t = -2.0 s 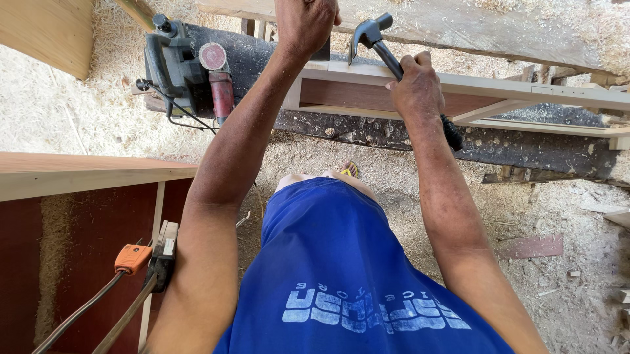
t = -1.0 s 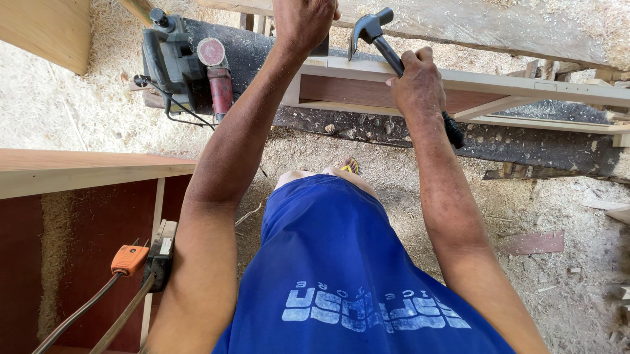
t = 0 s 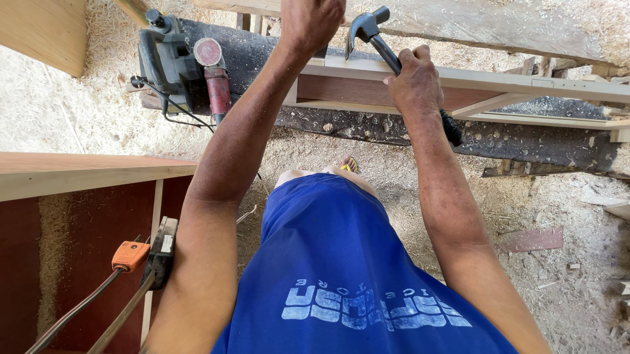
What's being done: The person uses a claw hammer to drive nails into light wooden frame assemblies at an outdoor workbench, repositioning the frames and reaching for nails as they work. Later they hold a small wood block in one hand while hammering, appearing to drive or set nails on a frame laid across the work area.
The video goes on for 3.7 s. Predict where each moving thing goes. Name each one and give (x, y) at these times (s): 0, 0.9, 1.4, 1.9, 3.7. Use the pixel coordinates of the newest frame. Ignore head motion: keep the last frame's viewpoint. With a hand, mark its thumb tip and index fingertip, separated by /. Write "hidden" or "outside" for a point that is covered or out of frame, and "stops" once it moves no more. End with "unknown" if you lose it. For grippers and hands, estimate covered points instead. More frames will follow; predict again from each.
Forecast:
claw hammer: (393, 61) (395, 68) (419, 41) hidden hidden
black-handled chisel: (321, 28) (318, 20) (322, 19) (326, 5) (329, 11)
left hand: (339, 1)/outside outside/(329, 21) outside/(326, 27) outside/(329, 20) outside/(335, 15)
right hand: (386, 81)/(398, 63) (386, 88)/(400, 69) (406, 55)/(417, 41) outside unknown

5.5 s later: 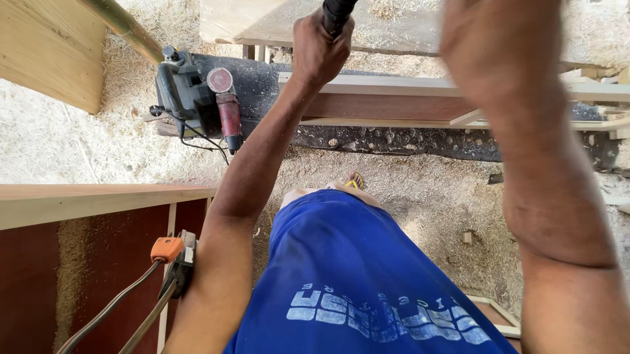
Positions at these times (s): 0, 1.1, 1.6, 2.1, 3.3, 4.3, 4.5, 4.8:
claw hammer: hidden (394, 36) hidden hidden hidden (381, 88) (376, 86) (376, 86)
black-handled chisel: (333, 24) (328, 34) (309, 34) (307, 32) (339, 28) (311, 47) (318, 51) (323, 42)
left hand: (346, 16)/(341, 34) (342, 20)/(342, 33) (327, 15)/(330, 36) (321, 12)/(327, 32) (353, 20)/(344, 41) (314, 5)/(321, 30) (320, 26)/(323, 38) (340, 14)/(331, 47)
right hand: outside (402, 50)/(404, 4) unknown

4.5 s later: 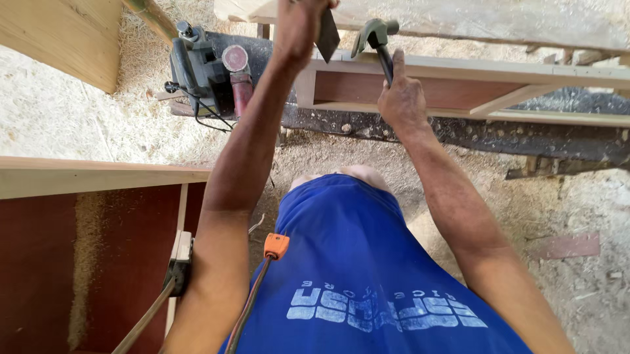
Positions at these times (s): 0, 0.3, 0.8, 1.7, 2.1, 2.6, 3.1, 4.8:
claw hammer: (387, 64) (387, 64) (400, 61) (417, 60) (417, 55) (417, 57) (415, 62) hidden
black-handled chisel: (323, 20) (328, 9) (350, 17) (370, 22) (370, 11) (373, 12) (373, 19) outside
left hand: outside/(330, 5) outside/(337, 15) outside/(359, 4) outside outside outside outside outside
right hand: (387, 84)/(405, 48) (390, 85)/(409, 42) (404, 84)/(426, 40) (418, 84)/(443, 39) (418, 80)/(445, 33) (419, 82)/(446, 34) (418, 85)/(445, 39) outside

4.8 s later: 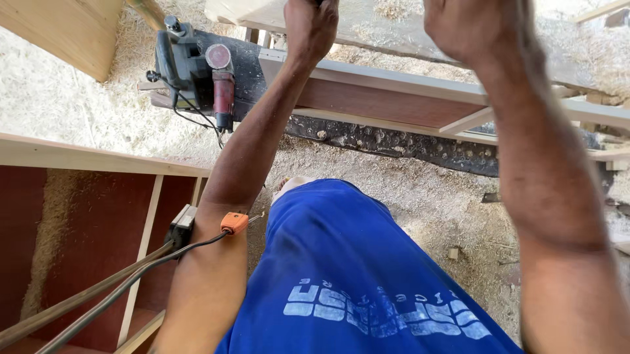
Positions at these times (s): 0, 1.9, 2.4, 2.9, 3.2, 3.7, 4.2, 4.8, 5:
claw hammer: hidden (479, 29) (470, 28) (462, 27) (472, 66) (562, 72) (589, 34) outside outside
black-handled chisel: (317, 8) hidden hidden hidden (374, 20) (474, 78) (516, 11) outside outside
wooden door frame with reddish panel: (457, 110) (457, 110) (457, 110) (457, 110) (459, 106) (493, 105) (523, 56) (579, 60) (607, 90)
left hand: outside/(328, 13) outside/(305, 1) unknown
right hand: (444, 27)/(451, 1) outside unknown

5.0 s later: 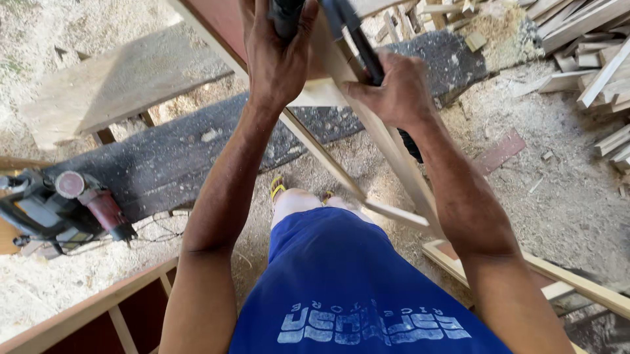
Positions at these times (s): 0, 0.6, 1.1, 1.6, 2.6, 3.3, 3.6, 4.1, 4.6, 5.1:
claw hammer: (372, 64) (356, 161) (397, 186) (491, 160) (368, 136) (319, 108) (344, 110) (413, 113) (496, 94) (482, 81)
black-handled chisel: (285, 22) (322, 166) (312, 175) (322, 125) (291, 72) (269, 57) (265, 57) (378, 51) (504, 29) (514, 14)
wooden door frame with reddish panel: (317, 84) (329, 147) (326, 153) (358, 103) (315, 94) (287, 79) (314, 47) stops
left hand: (303, 12)/outside (314, 136)/(328, 147) (301, 143)/(314, 149) (337, 94)/(331, 91) (317, 64)/(296, 63) (291, 52)/(276, 55) (280, 51)/(272, 56) (396, 48)/(387, 55) (529, 26)/(513, 35) (531, 24)/(513, 26)
right hand: (345, 85)/(364, 77) (342, 175)/(359, 175) (369, 191)/(388, 193) (463, 154)/(463, 154) (365, 111)/(364, 121) (332, 85)/(327, 94) (351, 89)/(346, 96) (413, 95)/(409, 106) (495, 77)/(485, 83) (481, 65)/(479, 73)

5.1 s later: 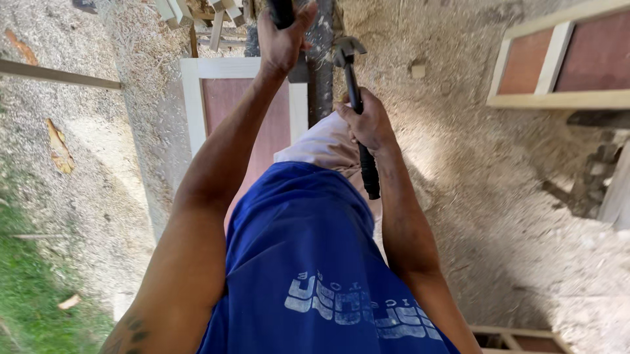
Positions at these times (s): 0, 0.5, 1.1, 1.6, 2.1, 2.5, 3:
claw hammer: (357, 110) (333, 148) (334, 153) (340, 138) (337, 127) (339, 125) (335, 118)
black-handled chisel: (287, 28) (308, 60) (319, 72) (318, 69) (321, 70) (322, 69) (319, 63)
left hand: (312, 10)/(303, 30) (330, 71)/(321, 62) (329, 90)/(330, 77) (328, 86)/(326, 76) (328, 89)/(328, 79) (329, 90)/(330, 78) (331, 77)/(324, 74)
right hand: (338, 106)/(345, 103) (316, 141)/(324, 141) (318, 143)/(323, 144) (325, 126)/(332, 128) (323, 116)/(334, 112) (326, 116)/(337, 112) (321, 104)/(332, 105)

